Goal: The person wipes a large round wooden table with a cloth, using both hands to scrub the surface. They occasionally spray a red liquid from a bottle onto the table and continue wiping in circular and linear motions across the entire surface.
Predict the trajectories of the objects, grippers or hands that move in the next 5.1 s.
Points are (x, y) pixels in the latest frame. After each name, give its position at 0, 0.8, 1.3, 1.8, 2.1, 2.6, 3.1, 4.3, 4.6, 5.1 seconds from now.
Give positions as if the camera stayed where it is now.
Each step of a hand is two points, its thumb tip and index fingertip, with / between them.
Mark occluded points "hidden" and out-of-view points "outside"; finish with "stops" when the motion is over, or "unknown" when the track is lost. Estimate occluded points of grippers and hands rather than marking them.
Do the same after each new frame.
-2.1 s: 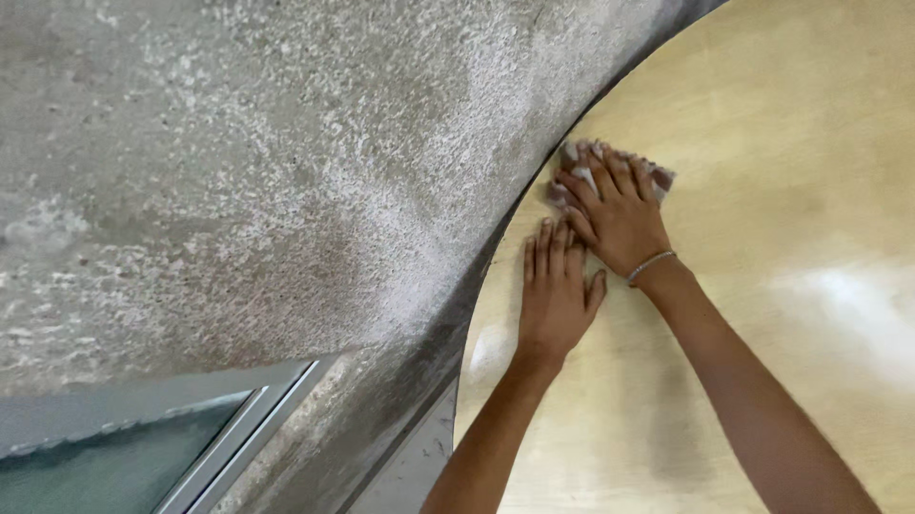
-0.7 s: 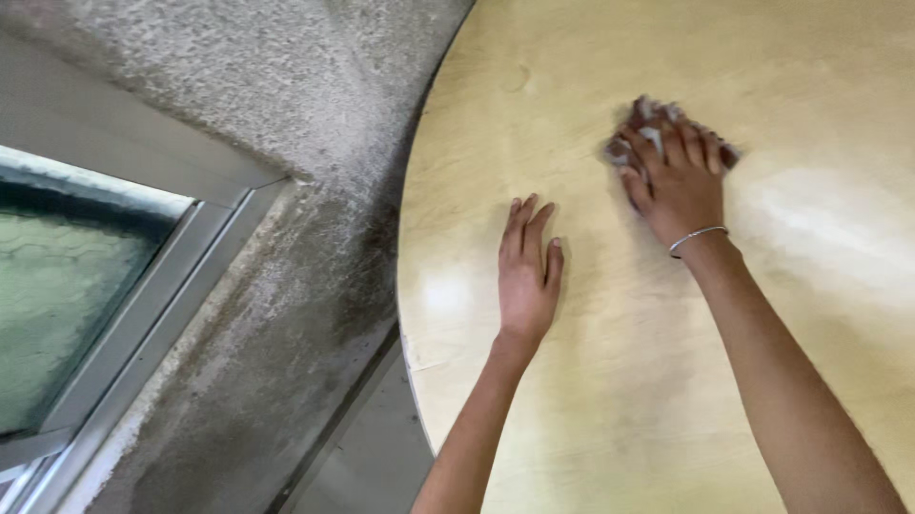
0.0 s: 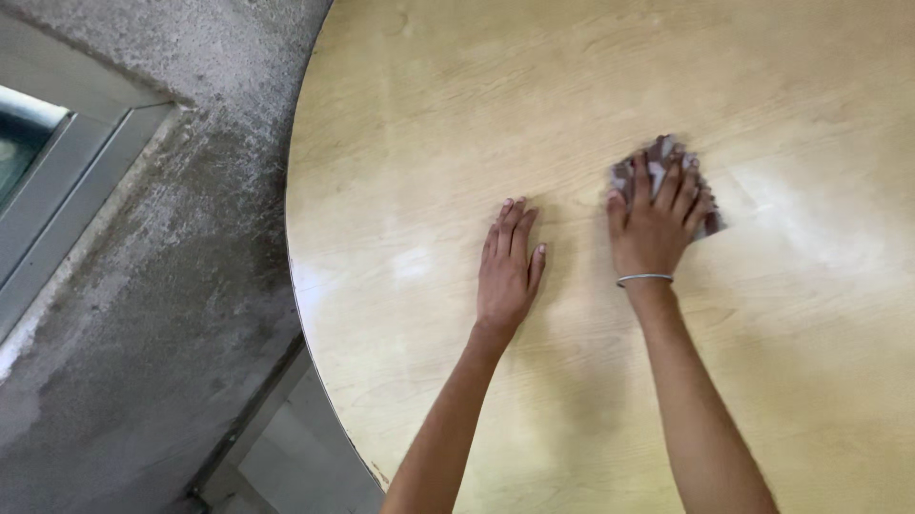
brown and white patterned cloth: (663, 186) (374, 304) (339, 303) (334, 307) (343, 315) (392, 410) (476, 381) (468, 456) (408, 439) (363, 409)
left hand: (542, 246)/(533, 210) (315, 340)/(291, 321) (292, 354)/(281, 332) (286, 358)/(272, 340) (313, 399)/(303, 372) (367, 496)/(346, 463) (484, 498)/(445, 456) outside outside outside
right hand: (609, 198)/(632, 157) (360, 350)/(334, 316) (339, 351)/(312, 321) (329, 359)/(302, 330) (338, 365)/(313, 335) (395, 453)/(366, 430) (473, 433)/(450, 402) (486, 497)/(449, 485) (411, 491)/(379, 471) (367, 447)/(337, 429)

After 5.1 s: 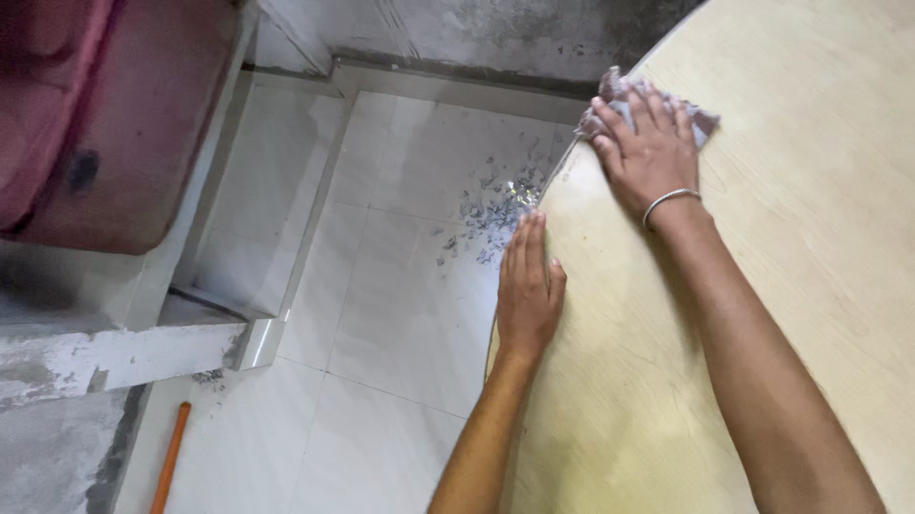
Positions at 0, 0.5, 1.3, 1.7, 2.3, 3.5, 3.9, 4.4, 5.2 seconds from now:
brown and white patterned cloth: (643, 114) (591, 189) (544, 323) (738, 331) (701, 415) outside outside outside outside
left hand: (552, 261)/(535, 214) (540, 259)/(524, 210) (524, 355)/(490, 313) (565, 459)/(532, 402) outside/(557, 459) outside outside outside outside
right hand: (600, 138)/(597, 101) (556, 224)/(549, 185) (519, 356)/(501, 317) (666, 337)/(690, 290) (637, 437)/(651, 390) outside outside outside outside

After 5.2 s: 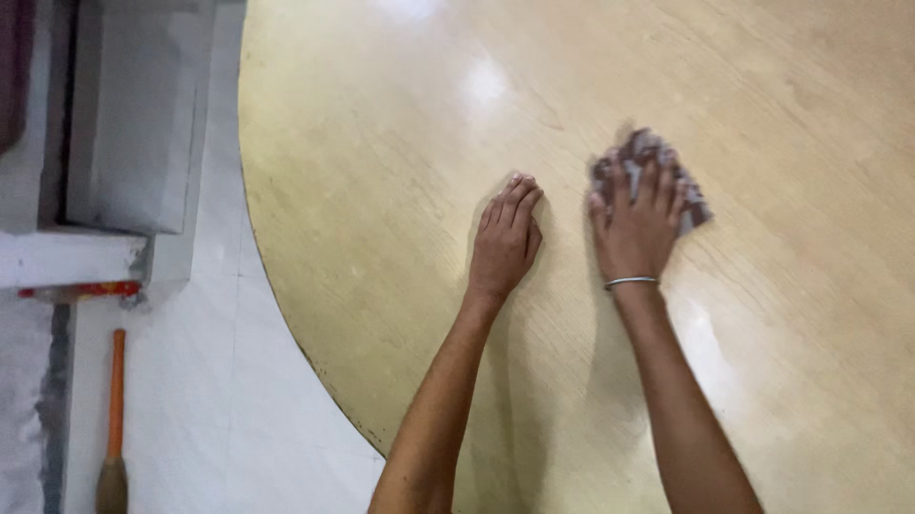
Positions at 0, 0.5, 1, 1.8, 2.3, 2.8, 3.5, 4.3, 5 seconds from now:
brown and white patterned cloth: (648, 181) (458, 225) (363, 219) (345, 327) (361, 340) (554, 261) (703, 313) (846, 299) (866, 340)
left hand: (533, 218)/(537, 188) (386, 318)/(369, 294) (328, 329)/(300, 313) (298, 351)/(258, 344) (332, 359)/(303, 347) (501, 358)/(478, 324) (664, 369)/(653, 321) (763, 322)/(761, 269) (758, 317)/(764, 273)
right hand: (594, 192)/(621, 150) (425, 258)/(419, 214) (340, 256)/(334, 216) (351, 367)/(325, 342) (360, 375)/(334, 353) (515, 289)/(519, 247) (651, 348)/(655, 300) (771, 322)/(787, 271) (793, 353)/(807, 301)

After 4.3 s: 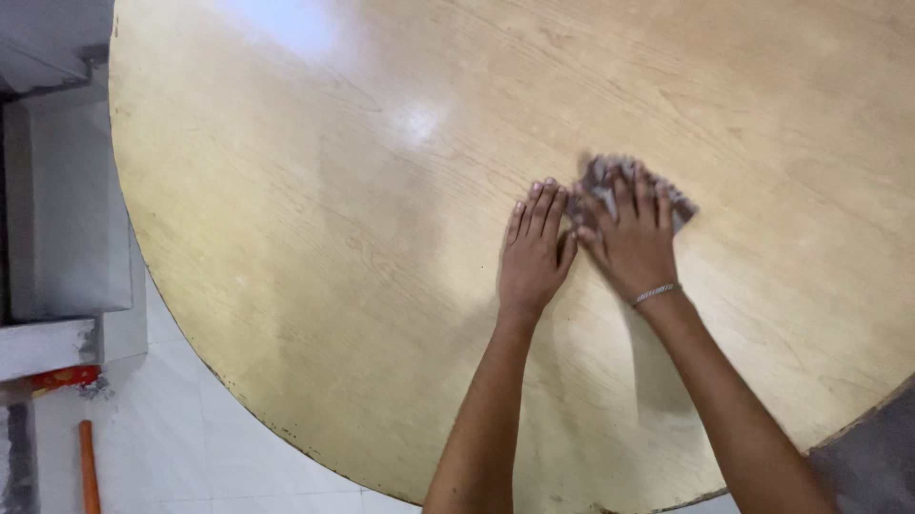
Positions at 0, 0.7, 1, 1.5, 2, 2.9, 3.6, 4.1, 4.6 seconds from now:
brown and white patterned cloth: (628, 196) (649, 225) (702, 138) (745, 206) (850, 166) (908, 147) outside outside outside
left hand: (574, 232)/(560, 188) (566, 229)/(561, 191) (567, 229)/(563, 192) (670, 218)/(665, 183) (782, 161)/(769, 122) (818, 156)/(807, 114) (818, 144)/(806, 116) outside outside
right hand: (579, 231)/(583, 186) (599, 252)/(601, 206) (648, 151)/(661, 112) (688, 229)/(698, 178) (783, 194)/(795, 142) (836, 179)/(850, 127) (907, 169)/outside outside outside

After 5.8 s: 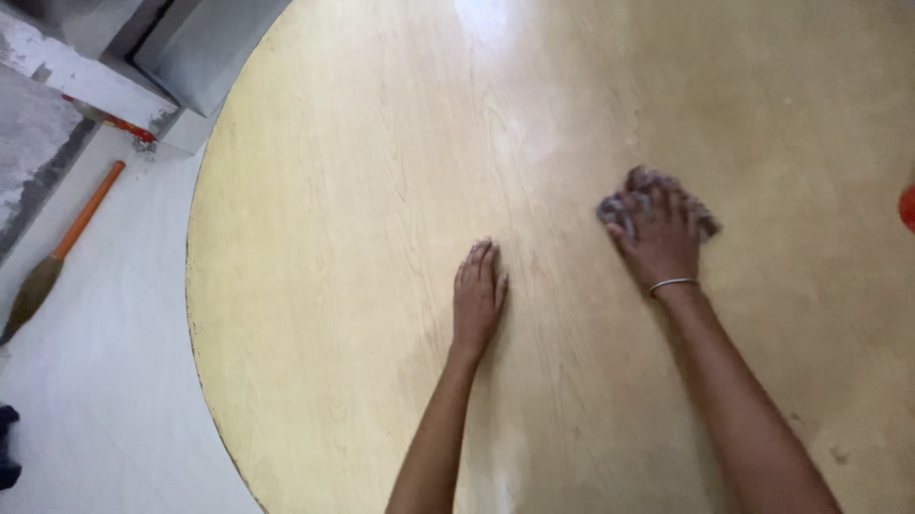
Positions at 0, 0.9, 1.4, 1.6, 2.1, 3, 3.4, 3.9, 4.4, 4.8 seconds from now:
brown and white patterned cloth: (656, 207) (601, 135) (677, 212) (685, 279) (714, 310) (577, 176) (629, 192) (599, 249) (562, 301) (611, 324)
left hand: (506, 273)/(491, 243) (590, 202)/(582, 160) (650, 278)/(648, 234) (650, 338)/(657, 296) (532, 311)/(515, 275) (533, 311)/(508, 271) (537, 314)/(509, 272) (529, 314)/(504, 275) (512, 316)/(503, 276) (533, 331)/(534, 294)
right hand: (612, 229)/(628, 191) (578, 157)/(568, 126) (648, 225)/(650, 186) (648, 287)/(658, 248) (658, 306)/(694, 270) (534, 193)/(551, 159) (590, 212)/(603, 178) (558, 262)/(571, 229) (529, 318)/(536, 281) (563, 324)/(591, 296)

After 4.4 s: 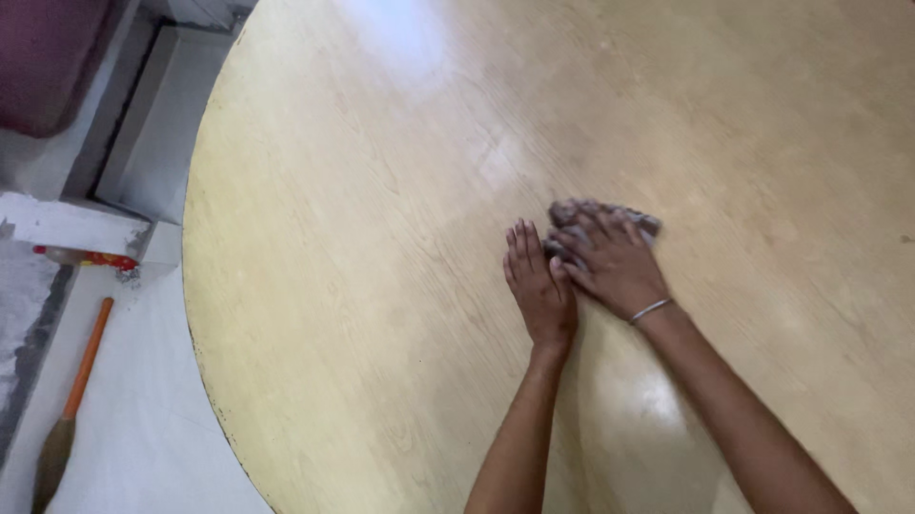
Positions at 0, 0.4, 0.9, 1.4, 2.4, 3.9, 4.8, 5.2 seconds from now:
brown and white patterned cloth: (599, 231) (662, 231) (859, 317) (857, 299) outside outside outside outside
left hand: (555, 257)/(528, 222) (583, 267)/(568, 227) (745, 370)/(746, 312) (856, 356)/(818, 272) outside outside outside outside
right hand: (571, 264)/(563, 222) (610, 253)/(627, 212) (783, 315)/(821, 274) (790, 319)/(826, 265) outside outside outside (584, 6)/outside

